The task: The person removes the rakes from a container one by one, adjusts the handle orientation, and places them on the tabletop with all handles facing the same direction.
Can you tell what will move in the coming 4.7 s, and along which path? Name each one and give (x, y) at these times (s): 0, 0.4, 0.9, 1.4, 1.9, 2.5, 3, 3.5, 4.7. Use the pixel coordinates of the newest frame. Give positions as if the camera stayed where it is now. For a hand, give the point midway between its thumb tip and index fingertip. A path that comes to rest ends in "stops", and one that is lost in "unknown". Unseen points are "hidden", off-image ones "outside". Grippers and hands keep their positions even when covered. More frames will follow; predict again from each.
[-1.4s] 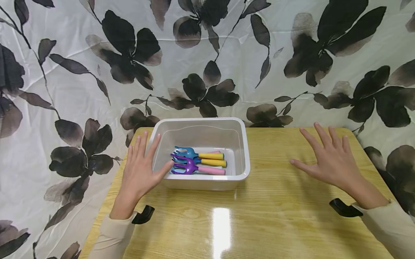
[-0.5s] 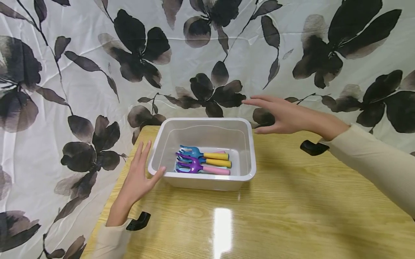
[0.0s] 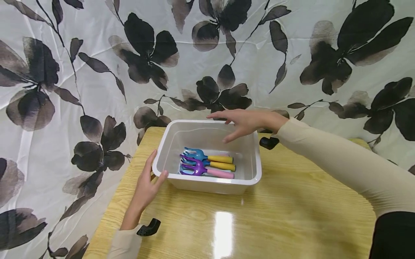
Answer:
purple toy rake with pink handle: (206, 170) (206, 170) (206, 170) (206, 170) (205, 167) (204, 158) (212, 138) (251, 116) (322, 149)
right hand: (220, 130) (210, 143) (211, 165) (214, 170) (215, 167) (214, 160) (224, 143) (262, 123) (328, 154)

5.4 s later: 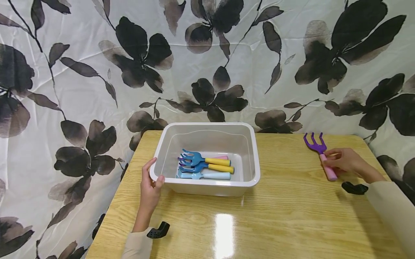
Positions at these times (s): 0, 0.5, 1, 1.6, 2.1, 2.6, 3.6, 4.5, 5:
right hand: (330, 159) (330, 159) (330, 157) (325, 135) (301, 113) (270, 102) (212, 131) (207, 156) (208, 157)

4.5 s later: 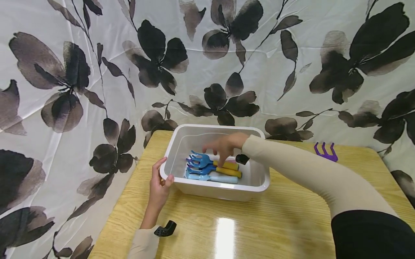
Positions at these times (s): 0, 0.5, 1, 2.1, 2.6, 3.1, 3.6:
light blue toy rake with yellow handle: (213, 163) (213, 163) (212, 162) (209, 154) (210, 147) (230, 128) (267, 116)
right hand: (215, 160) (216, 162) (220, 165) (218, 158) (221, 151) (242, 133) (278, 123)

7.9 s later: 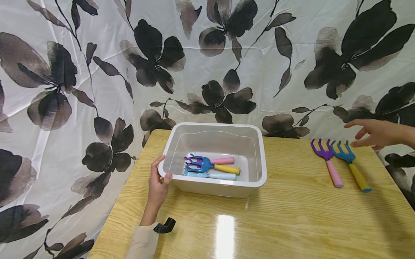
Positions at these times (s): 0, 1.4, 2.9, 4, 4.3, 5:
darker blue toy rake with yellow handle: (214, 167) (214, 167) (214, 167) (213, 167) (213, 167) (214, 154)
right hand: (353, 135) (256, 113) (220, 163) (224, 170) (224, 169) (225, 157)

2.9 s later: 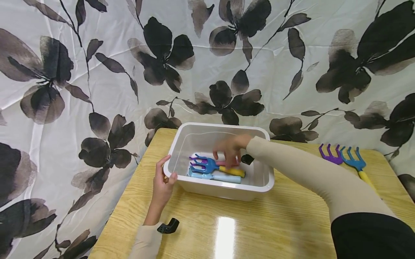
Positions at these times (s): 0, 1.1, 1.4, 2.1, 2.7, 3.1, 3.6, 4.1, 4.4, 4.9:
darker blue toy rake with yellow handle: (219, 168) (219, 168) (219, 168) (221, 156) (233, 134) (264, 117) (301, 115) (317, 132) (322, 143) (321, 158)
right hand: (226, 165) (230, 172) (230, 171) (231, 158) (245, 138) (275, 124) (309, 122) (323, 139) (327, 149) (327, 164)

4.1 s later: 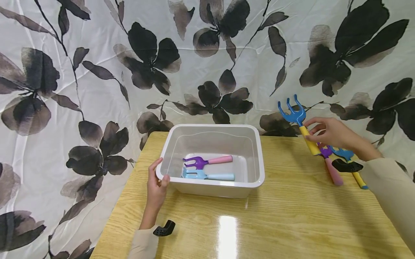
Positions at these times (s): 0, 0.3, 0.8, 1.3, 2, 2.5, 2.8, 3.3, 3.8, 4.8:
darker blue toy rake with yellow handle: (302, 127) (307, 137) (309, 151) (306, 157) stops
right hand: (309, 133) (314, 143) (315, 157) (314, 163) (315, 164) (315, 163) (317, 153) (312, 134) (281, 115) (216, 149)

